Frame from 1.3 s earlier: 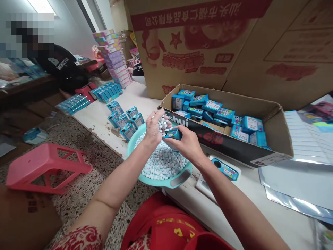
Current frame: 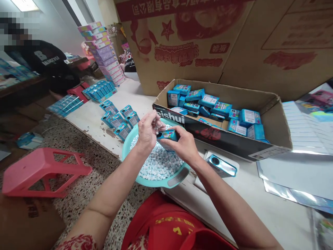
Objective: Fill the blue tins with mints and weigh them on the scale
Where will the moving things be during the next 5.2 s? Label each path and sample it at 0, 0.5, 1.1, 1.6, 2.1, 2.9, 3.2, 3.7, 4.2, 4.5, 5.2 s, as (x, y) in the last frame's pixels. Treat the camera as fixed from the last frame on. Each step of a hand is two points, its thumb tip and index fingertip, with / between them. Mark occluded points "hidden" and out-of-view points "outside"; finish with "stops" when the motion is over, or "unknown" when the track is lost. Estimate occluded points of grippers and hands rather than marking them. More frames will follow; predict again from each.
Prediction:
blue mint tin: (168, 138) (185, 138) (176, 139) (166, 140) (165, 140) (165, 140) (165, 142) (219, 177) (274, 212) (269, 210) (270, 208)
left hand: (156, 108)/(158, 118) (168, 141)/(164, 138) (157, 126)/(154, 129) (153, 113)/(153, 120) (157, 113)/(156, 117) (156, 113)/(160, 123) (148, 110)/(153, 120) (162, 152)/(164, 151) (157, 129)/(155, 132) (177, 143)/(177, 142) (217, 158)/(225, 162)
right hand: (161, 138)/(166, 131) (183, 139)/(190, 130) (172, 140)/(178, 132) (159, 143)/(164, 136) (159, 142)/(164, 135) (159, 142)/(164, 135) (163, 145)/(169, 136) unknown

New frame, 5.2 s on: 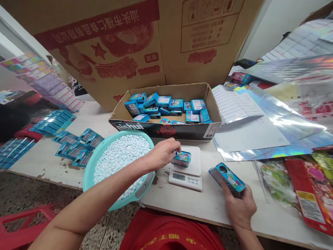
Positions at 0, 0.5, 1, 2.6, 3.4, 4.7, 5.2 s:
blue mint tin: (227, 178) (228, 180) (228, 179) hidden (226, 181) (190, 153) (190, 156)
blue mint tin: (181, 158) (181, 158) (181, 158) (66, 178) (69, 167) stops
left hand: (172, 153)/(179, 154) (149, 149)/(149, 151) (134, 163)/(134, 160) (61, 175)/(58, 173) (128, 165)/(129, 156) (107, 159)/(107, 168) (118, 164)/(117, 174)

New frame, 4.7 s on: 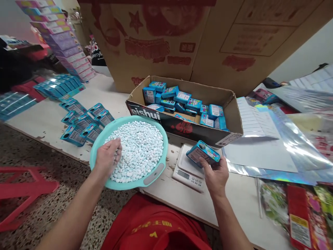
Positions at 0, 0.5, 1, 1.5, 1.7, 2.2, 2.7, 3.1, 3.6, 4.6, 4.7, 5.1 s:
blue mint tin: (203, 154) (201, 157) (201, 157) (201, 157) (201, 157) (193, 147) (144, 147) (147, 148) (178, 149) (201, 157) stops
left hand: (123, 138)/(120, 147) (131, 147)/(127, 156) (132, 146)/(128, 155) (129, 145)/(129, 146) (124, 142)/(124, 142) (118, 130)/(119, 137) (127, 116)/(127, 125) (131, 117)/(130, 125) (139, 143)/(136, 134) (132, 159)/(132, 157) (130, 160)/(131, 158) (128, 149)/(126, 147)
right hand: (200, 156)/(209, 154) (217, 169)/(224, 161) (223, 175)/(222, 173) (219, 173)/(218, 171) (219, 172)/(220, 165) (186, 147)/(197, 139) (136, 152)/(140, 141) (139, 152)/(143, 142) (171, 151)/(180, 140) (224, 172)/(229, 169) stops

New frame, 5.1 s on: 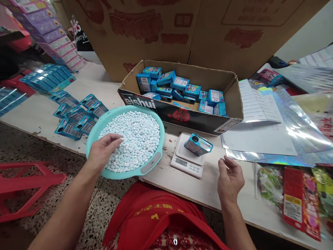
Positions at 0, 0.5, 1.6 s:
left hand: (122, 140)/(121, 138) (174, 135)/(175, 137) (173, 125)/(172, 127)
right hand: (220, 160)/(225, 158) (221, 167)/(222, 164) (229, 173)/(230, 172)

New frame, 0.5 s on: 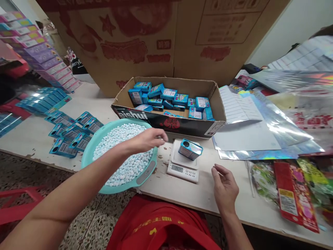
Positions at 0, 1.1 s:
left hand: (164, 143)/(166, 144) (163, 133)/(163, 135)
right hand: (213, 169)/(215, 166) (222, 174)/(224, 173)

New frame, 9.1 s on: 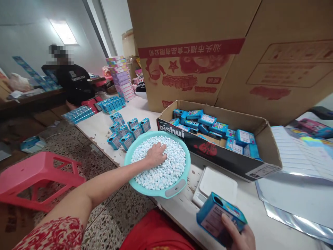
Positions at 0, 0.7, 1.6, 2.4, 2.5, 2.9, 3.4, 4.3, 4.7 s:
blue mint tin: hidden (176, 162) (169, 152) (170, 151) (169, 154) (169, 153) (169, 153) (173, 147) (177, 149)
handful of white mints: hidden (154, 149) (159, 144) (163, 143) (163, 145) (162, 145) (161, 143) hidden hidden
left hand: (165, 155)/(166, 149) (153, 137)/(155, 140) (161, 126)/(158, 130) (166, 126)/(163, 130) (167, 127)/(165, 131) (167, 128)/(165, 132) (166, 128)/(165, 131) (159, 125)/(157, 129) (163, 138)/(160, 142)

